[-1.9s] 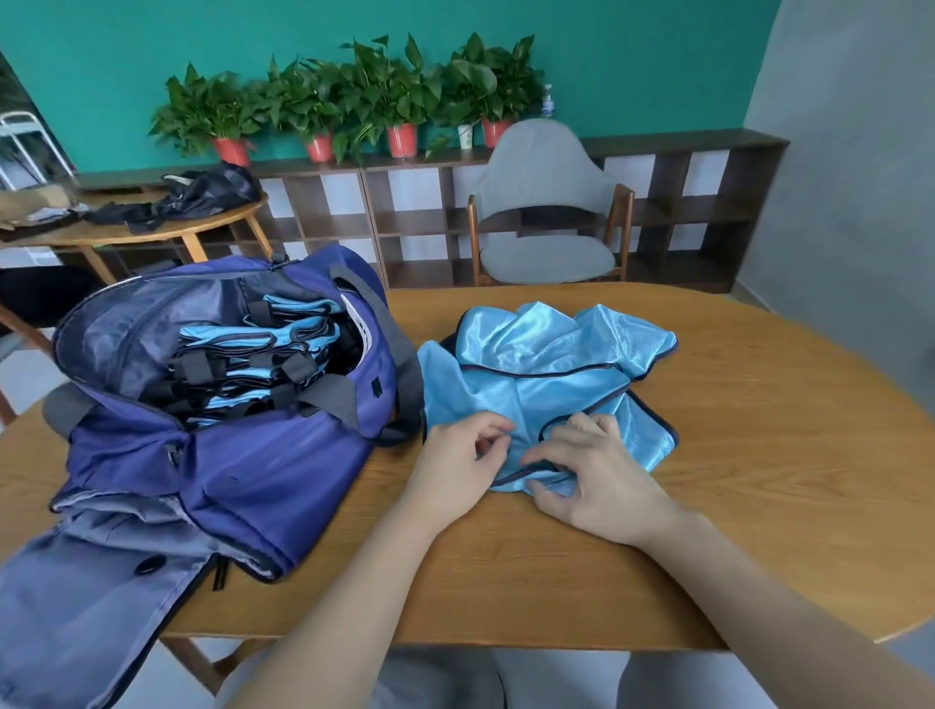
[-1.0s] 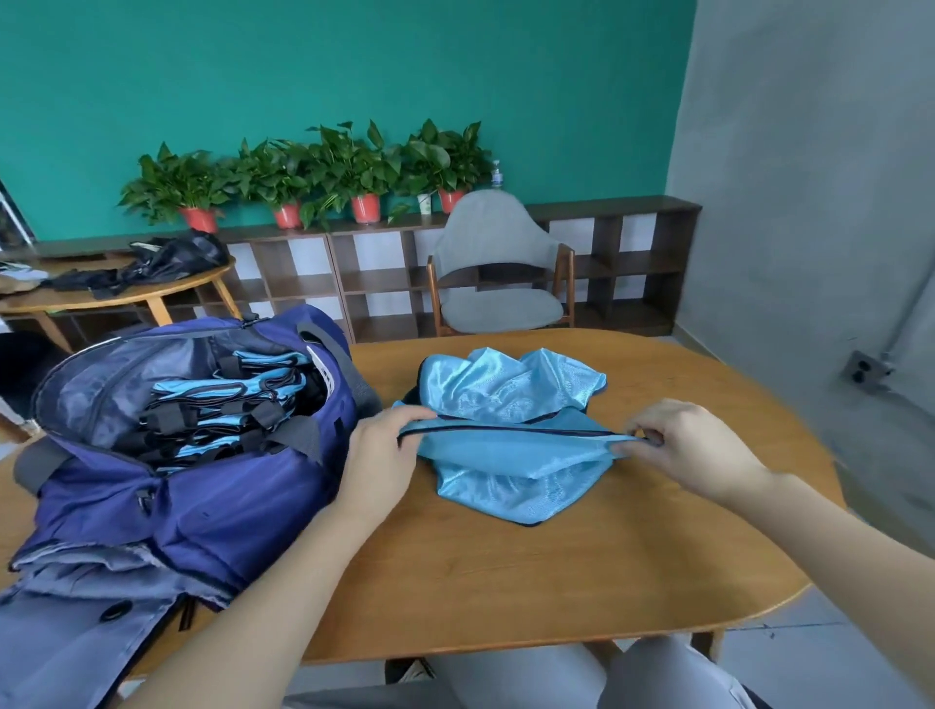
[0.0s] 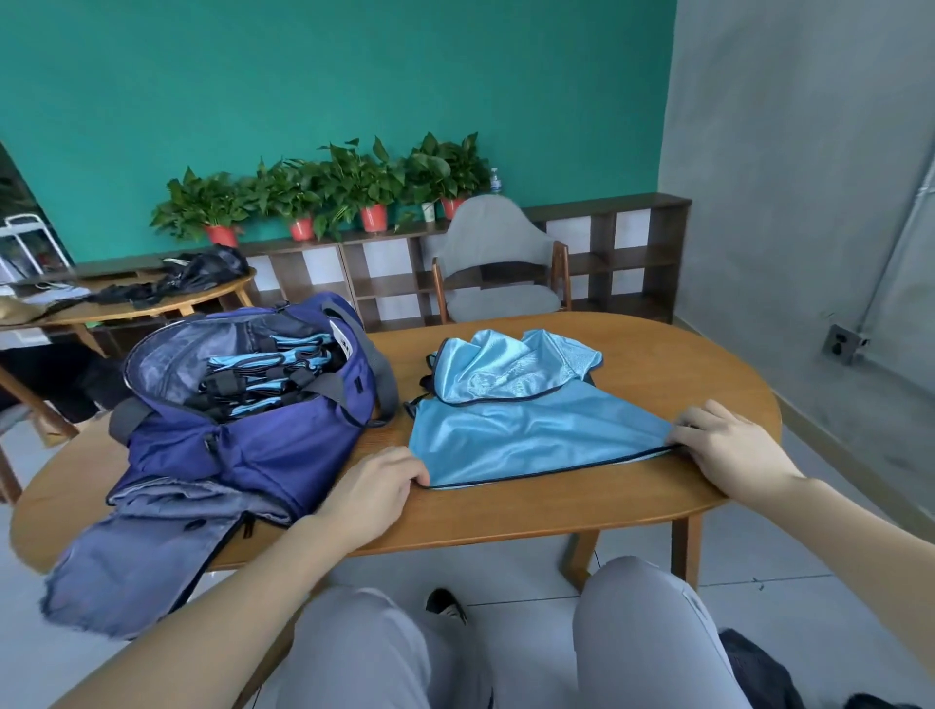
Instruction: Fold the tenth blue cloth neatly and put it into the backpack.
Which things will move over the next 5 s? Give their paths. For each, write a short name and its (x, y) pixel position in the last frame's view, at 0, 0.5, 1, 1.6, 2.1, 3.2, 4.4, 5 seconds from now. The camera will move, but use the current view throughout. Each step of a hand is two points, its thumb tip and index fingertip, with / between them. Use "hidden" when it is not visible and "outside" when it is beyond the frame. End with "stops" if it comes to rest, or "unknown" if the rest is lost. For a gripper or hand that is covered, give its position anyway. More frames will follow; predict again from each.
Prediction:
left hand: (398, 479)/(423, 484) (451, 440)/(470, 436) (494, 399)/(494, 389) (487, 401)/(488, 397) (485, 397)/(492, 373) (416, 351)/(433, 363) (417, 468)/(439, 457) (433, 469)/(435, 470)
right hand: (701, 456)/(675, 449) (614, 418)/(598, 410) (513, 399)/(519, 396) (512, 404)/(507, 399) (509, 385)/(507, 385) (585, 349)/(576, 345) (647, 468)/(635, 459) (644, 451)/(644, 447)

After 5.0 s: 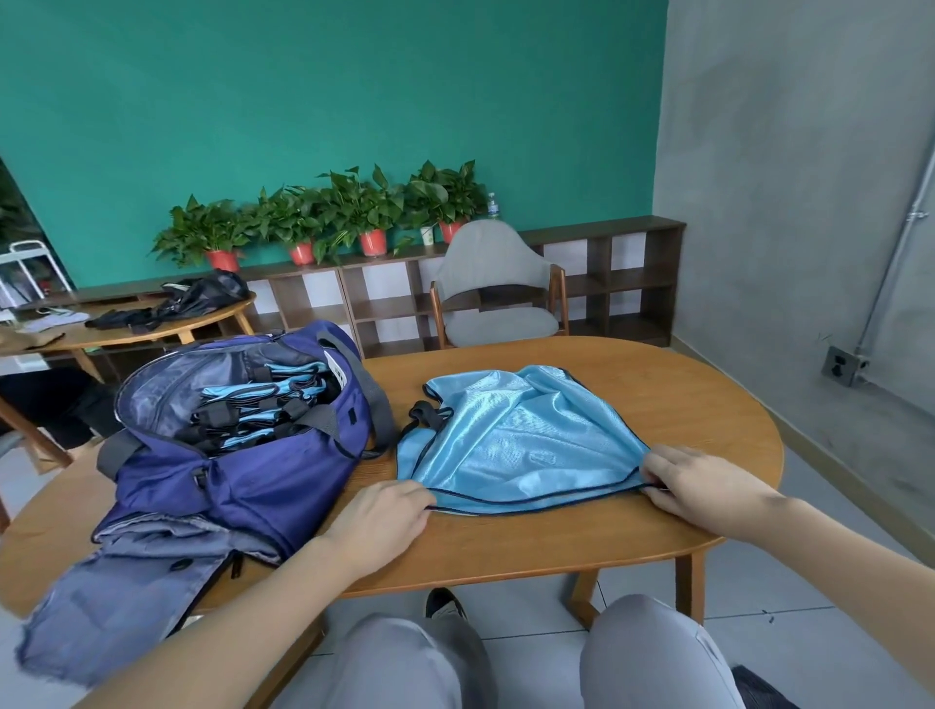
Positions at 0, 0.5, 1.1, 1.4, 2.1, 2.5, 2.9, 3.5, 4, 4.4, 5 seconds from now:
light blue cloth vest with black trim: (519, 441) (516, 431) (532, 203) (508, 53) (532, 193) (495, 178) (477, 121) (538, 385) (543, 457) (545, 470) (534, 439)
left hand: (428, 503)/(430, 503) (397, 403)/(401, 400) outside outside (298, 12)/outside outside (308, 51)/(321, 44) (372, 311)/(373, 323) (426, 376)/(422, 388) (433, 404)/(433, 397) (433, 362)/(429, 366)
right hand: (643, 484)/(644, 479) (649, 446)/(660, 449) outside outside outside outside (623, 6)/(627, 3) (700, 286)/(701, 283) (629, 371)/(630, 377) (596, 381)/(606, 391) (589, 353)/(600, 354)

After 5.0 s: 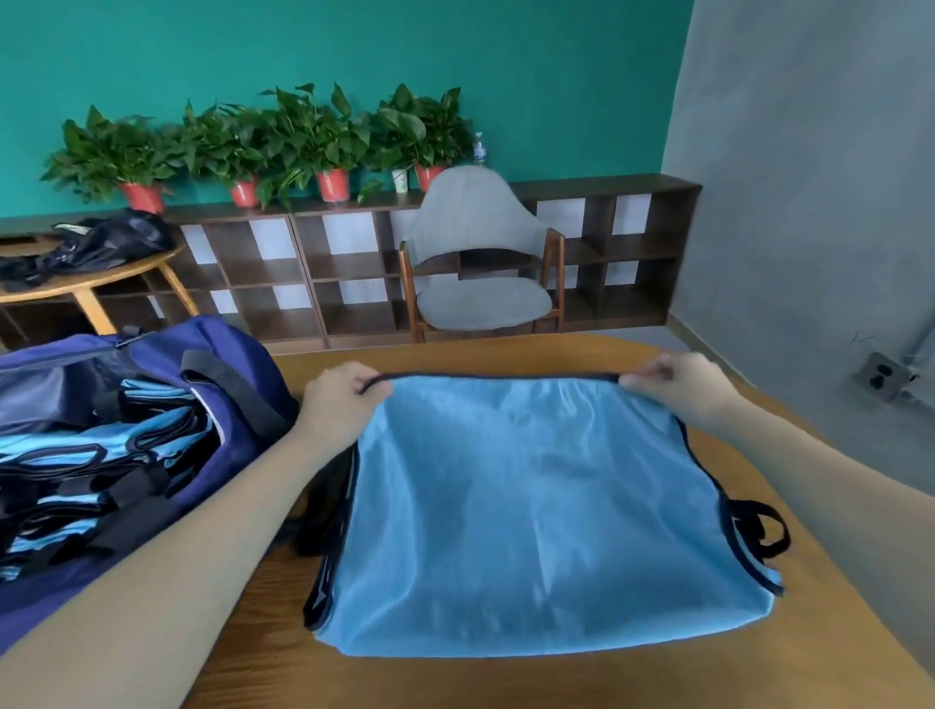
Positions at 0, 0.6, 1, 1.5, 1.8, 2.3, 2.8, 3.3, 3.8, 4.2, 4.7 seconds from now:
light blue cloth vest with black trim: (533, 512) (533, 512) (536, 510) (521, 516) (552, 517) (623, 530) (600, 534) (597, 535) (605, 538) (609, 540) (627, 544)
left hand: (388, 386)/(383, 389) (368, 394)/(369, 403) (411, 428)/(408, 402) (430, 541)/(389, 489) (435, 560)/(432, 526) (381, 563)/(394, 552) (395, 597)/(398, 583) (416, 599)/(405, 587) (385, 591)/(383, 588) (369, 599)/(363, 570) (399, 596)/(406, 561)
right hand: (620, 383)/(633, 383) (640, 372)/(648, 379) (611, 389)/(615, 377) (584, 522)/(604, 466) (637, 518)/(664, 466) (426, 572)/(445, 521) (414, 572)/(423, 524) (422, 569)/(424, 526) (428, 563)/(424, 521) (426, 567)/(425, 518) (486, 559)/(487, 524)

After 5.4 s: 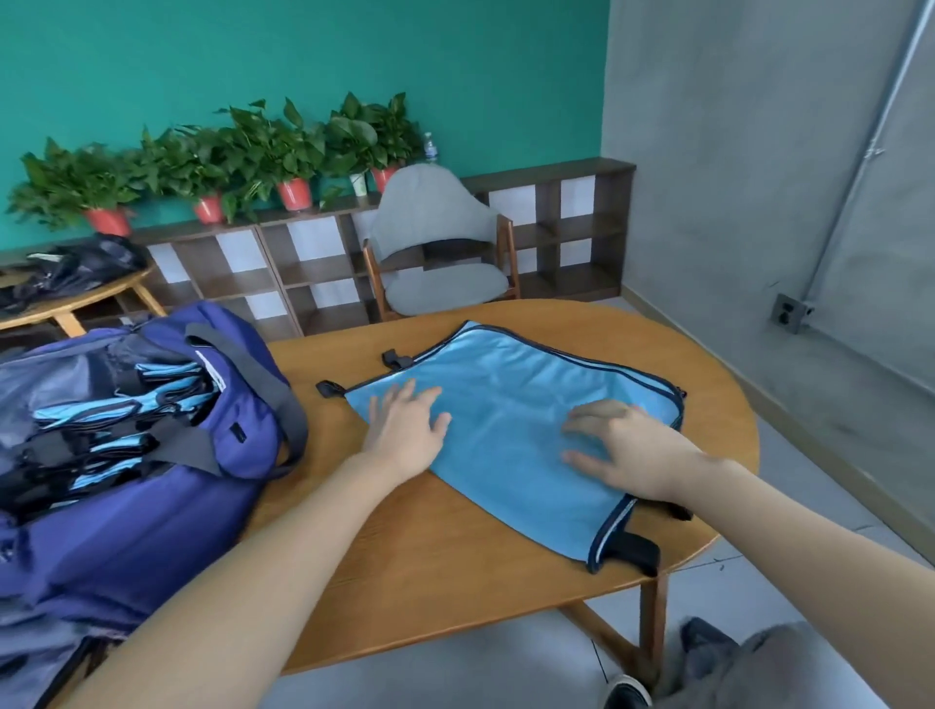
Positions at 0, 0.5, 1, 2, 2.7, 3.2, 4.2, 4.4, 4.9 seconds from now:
light blue cloth vest with black trim: (519, 431) (473, 440) (468, 440) (471, 453) (471, 456) (482, 476) (498, 518) (496, 490) (501, 487)
left hand: (445, 411)/(433, 385) (445, 401)/(425, 371) (383, 496)/(390, 485) (402, 602)/(387, 547) (343, 568)/(350, 539) (392, 616)/(377, 584) (369, 448)/(362, 445) (390, 419)/(382, 420) (378, 430)/(374, 427)
right hand: (563, 453)/(562, 427) (512, 479)/(520, 450) (540, 500)/(532, 468) (414, 570)/(384, 523) (434, 542)/(423, 516) (595, 602)/(587, 528) (574, 419)/(587, 438) (560, 395)/(577, 420) (551, 402)/(561, 400)

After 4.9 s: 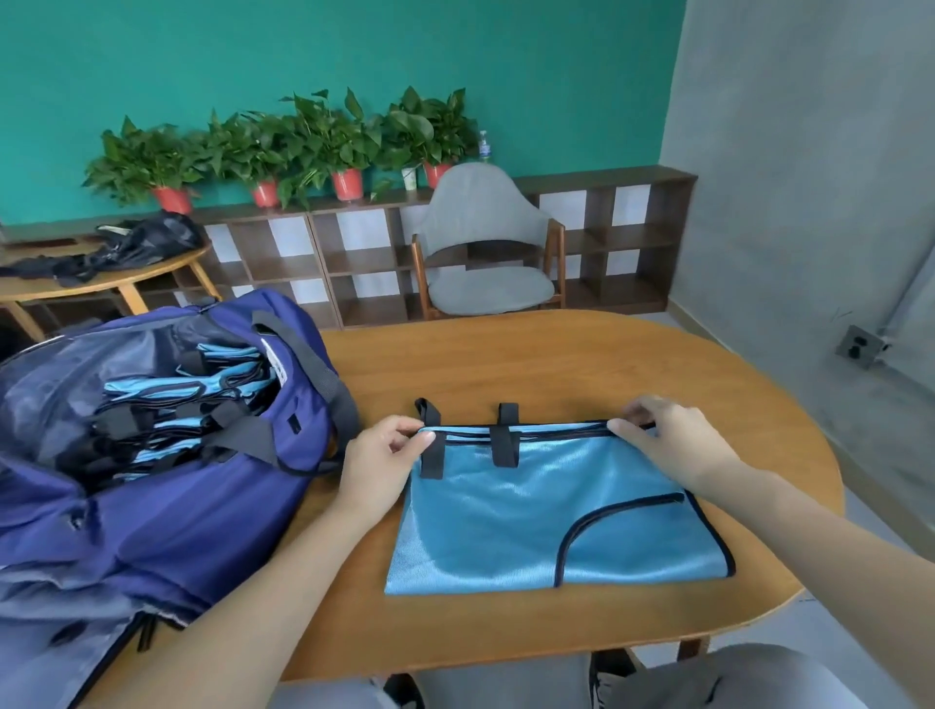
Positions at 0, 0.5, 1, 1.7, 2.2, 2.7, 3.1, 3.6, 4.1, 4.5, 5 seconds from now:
light blue cloth vest with black trim: (552, 507) (529, 507) (524, 509) (530, 514) (556, 517) (533, 515) (529, 503) (530, 501) (541, 527) (544, 570) (546, 578)
left hand: (429, 434)/(424, 430) (458, 491)/(440, 503) (456, 417)/(449, 389) (486, 452)/(472, 418) (477, 417)/(477, 379) (476, 435)/(467, 404) (513, 494)/(490, 445) (517, 548)/(510, 484) (498, 679)/(484, 611) (485, 642)/(478, 640) (456, 525)/(451, 514)
right hand: (612, 424)/(622, 422) (549, 488)/(519, 463) (532, 464)/(512, 412) (511, 459)/(495, 417) (527, 429)/(546, 411) (517, 425)/(546, 396) (504, 459)/(514, 421) (559, 556)/(558, 493) (633, 659)/(627, 602) (648, 650)/(648, 645) (591, 499)/(608, 503)

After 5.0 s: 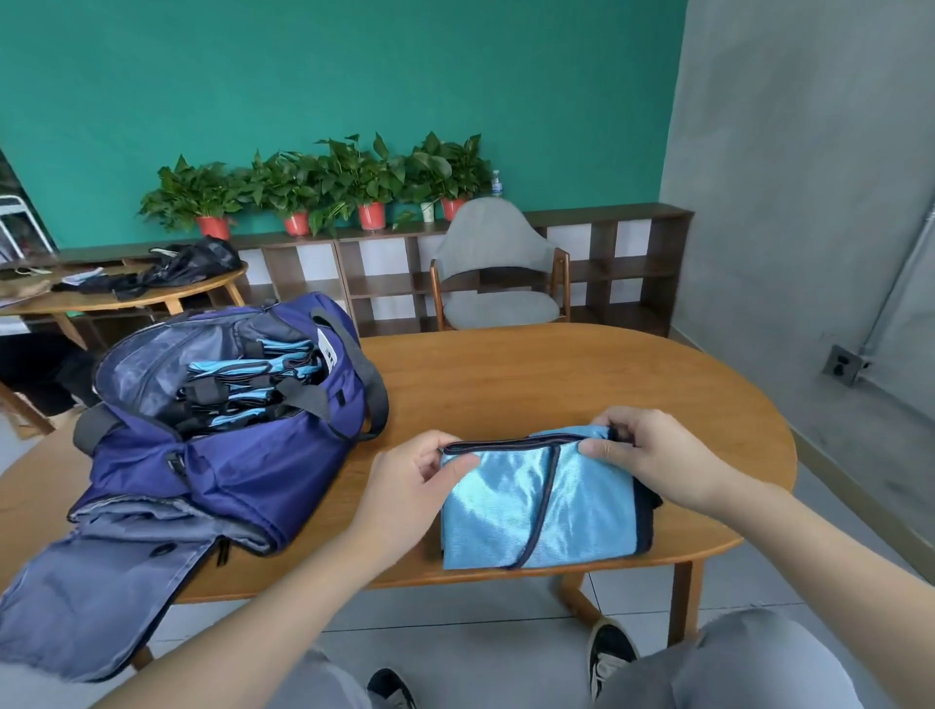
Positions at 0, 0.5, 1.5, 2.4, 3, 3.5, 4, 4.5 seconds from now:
light blue cloth vest with black trim: (544, 500) (533, 492) (509, 434) (488, 442) (489, 457) stops
left hand: (475, 454)/(471, 452) (462, 443)/(452, 455) (478, 463)/(476, 466) (467, 447)/(459, 435) (446, 426)/(441, 447) (456, 457)/(467, 458) (467, 453)/(466, 473) (462, 446)/(472, 435)
right hand: (578, 442)/(592, 450) (553, 432)/(567, 439) (548, 446)/(556, 428) (525, 461)/(529, 461) (522, 436)/(528, 443) (522, 421)/(539, 433) (508, 443)/(535, 463) (508, 451)/(523, 445)

